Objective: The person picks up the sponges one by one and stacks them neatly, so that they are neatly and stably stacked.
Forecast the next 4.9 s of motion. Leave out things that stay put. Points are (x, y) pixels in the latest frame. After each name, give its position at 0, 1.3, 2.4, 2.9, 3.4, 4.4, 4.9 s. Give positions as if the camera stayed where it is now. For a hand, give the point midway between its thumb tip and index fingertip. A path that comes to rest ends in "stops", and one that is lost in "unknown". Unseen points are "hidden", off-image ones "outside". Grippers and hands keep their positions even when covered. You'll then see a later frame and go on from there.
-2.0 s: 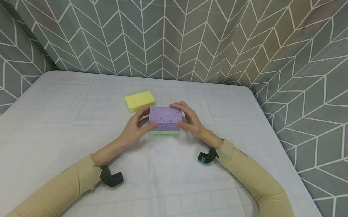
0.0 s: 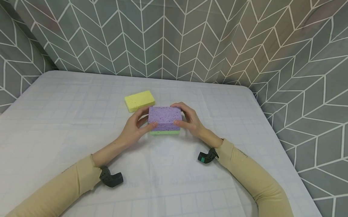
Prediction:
left hand: (153, 115) (152, 115) (150, 113) (150, 113) (148, 113) (134, 102) (125, 98)

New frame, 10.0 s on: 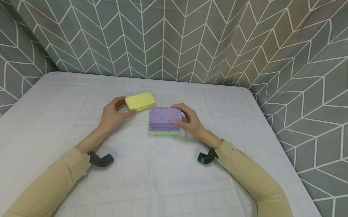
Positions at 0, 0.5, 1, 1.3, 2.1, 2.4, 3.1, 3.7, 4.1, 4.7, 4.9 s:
yellow sponge: (141, 102) (140, 101) (140, 101) (140, 101) (139, 101) (139, 100) (139, 98) (138, 97) (137, 95) stops

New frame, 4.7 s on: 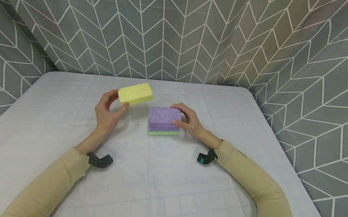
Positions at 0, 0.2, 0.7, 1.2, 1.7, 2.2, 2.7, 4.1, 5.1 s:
yellow sponge: (135, 94) (135, 95) (137, 98) (140, 102) (144, 106) (146, 108) (147, 108) (149, 109) (151, 109)
left hand: (120, 97) (119, 97) (121, 98) (125, 101) (128, 104) (131, 106) (132, 107) (133, 108) (136, 110)

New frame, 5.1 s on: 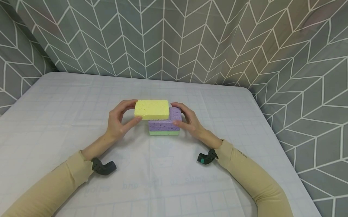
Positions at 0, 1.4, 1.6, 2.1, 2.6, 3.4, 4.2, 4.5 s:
yellow sponge: (152, 110) (159, 111) (160, 112) (162, 112) (163, 113) stops
left hand: (137, 110) (143, 113) (144, 113) (146, 115) (147, 115) stops

